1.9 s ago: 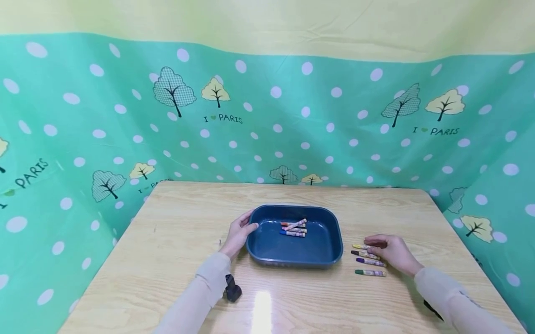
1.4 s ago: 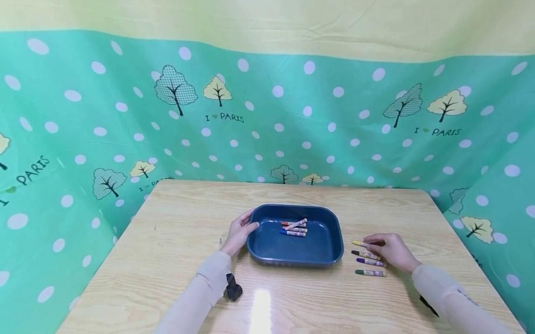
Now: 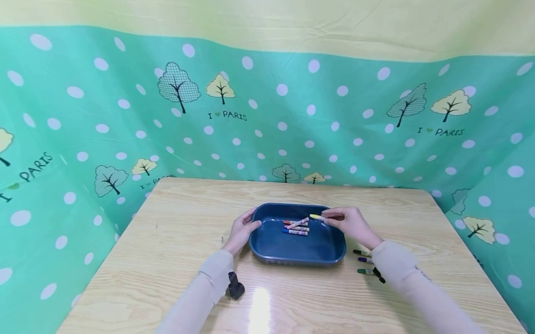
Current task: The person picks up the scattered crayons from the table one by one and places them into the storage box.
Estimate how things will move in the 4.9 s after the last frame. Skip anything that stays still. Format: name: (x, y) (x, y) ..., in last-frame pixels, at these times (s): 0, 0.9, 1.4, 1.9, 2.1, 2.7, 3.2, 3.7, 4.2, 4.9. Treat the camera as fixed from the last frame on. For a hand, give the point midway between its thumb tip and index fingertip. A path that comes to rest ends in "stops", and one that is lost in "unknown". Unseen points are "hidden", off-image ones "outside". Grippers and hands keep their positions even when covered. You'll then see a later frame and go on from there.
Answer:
yellow crayon: (323, 219) (296, 225) (296, 231) (295, 255) (295, 255) hidden hidden hidden hidden hidden
right hand: (322, 219) (293, 228) (292, 231) (293, 227) (293, 226) (295, 223) (309, 221) (340, 226) (362, 237) (367, 250)

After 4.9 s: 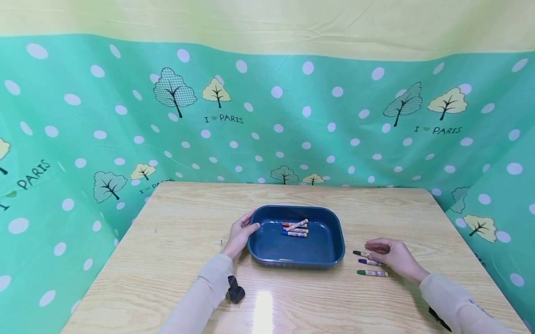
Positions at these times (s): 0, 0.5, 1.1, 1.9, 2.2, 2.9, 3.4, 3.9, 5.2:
black crayon: (367, 255) (367, 253) (367, 248) (350, 224) (334, 224) (306, 230) (300, 233) (297, 234) (296, 238)
right hand: (366, 251) (365, 254) (366, 249) (348, 225) (331, 224) (302, 230) (296, 234) (293, 235) (294, 226)

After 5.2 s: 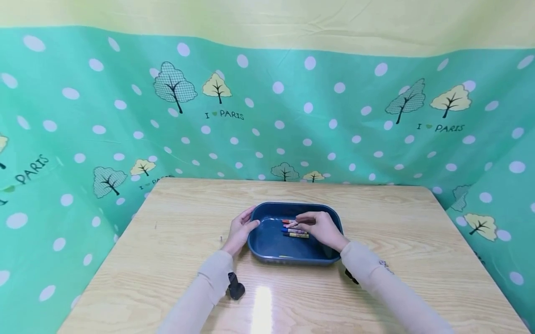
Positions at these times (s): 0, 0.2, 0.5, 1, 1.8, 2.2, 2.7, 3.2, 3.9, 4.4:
purple crayon: (372, 261) (372, 261) (372, 261) (372, 261) (372, 261) (372, 261) (372, 257) (371, 256) (364, 229) (337, 223)
right hand: (294, 224) (300, 222) (322, 219) (352, 228) (366, 247) (367, 256) (367, 258) (367, 256) (360, 229) (331, 223)

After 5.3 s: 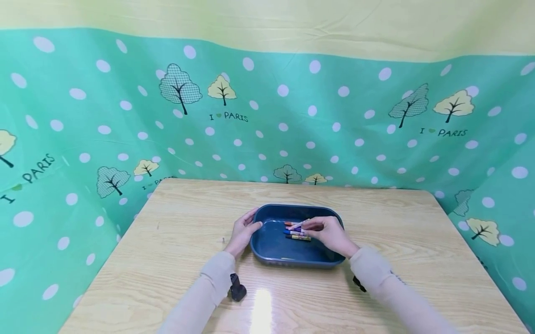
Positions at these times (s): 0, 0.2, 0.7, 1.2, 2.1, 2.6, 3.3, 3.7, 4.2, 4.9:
purple crayon: (308, 231) (304, 232) (299, 234) (299, 236) (298, 257) stops
right hand: (300, 232) (297, 232) (289, 234) (290, 236) (292, 234) (298, 226) (340, 229) (359, 244) (370, 269) (368, 270)

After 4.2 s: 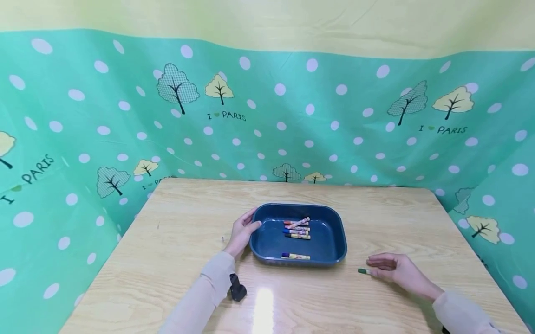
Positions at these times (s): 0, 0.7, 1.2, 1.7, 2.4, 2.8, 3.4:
green crayon: (373, 272) (371, 269) (376, 253) (362, 229) (320, 228) (303, 234) (297, 245)
right hand: (368, 267) (367, 269) (373, 253) (359, 229) (315, 226) (297, 234) (293, 234)

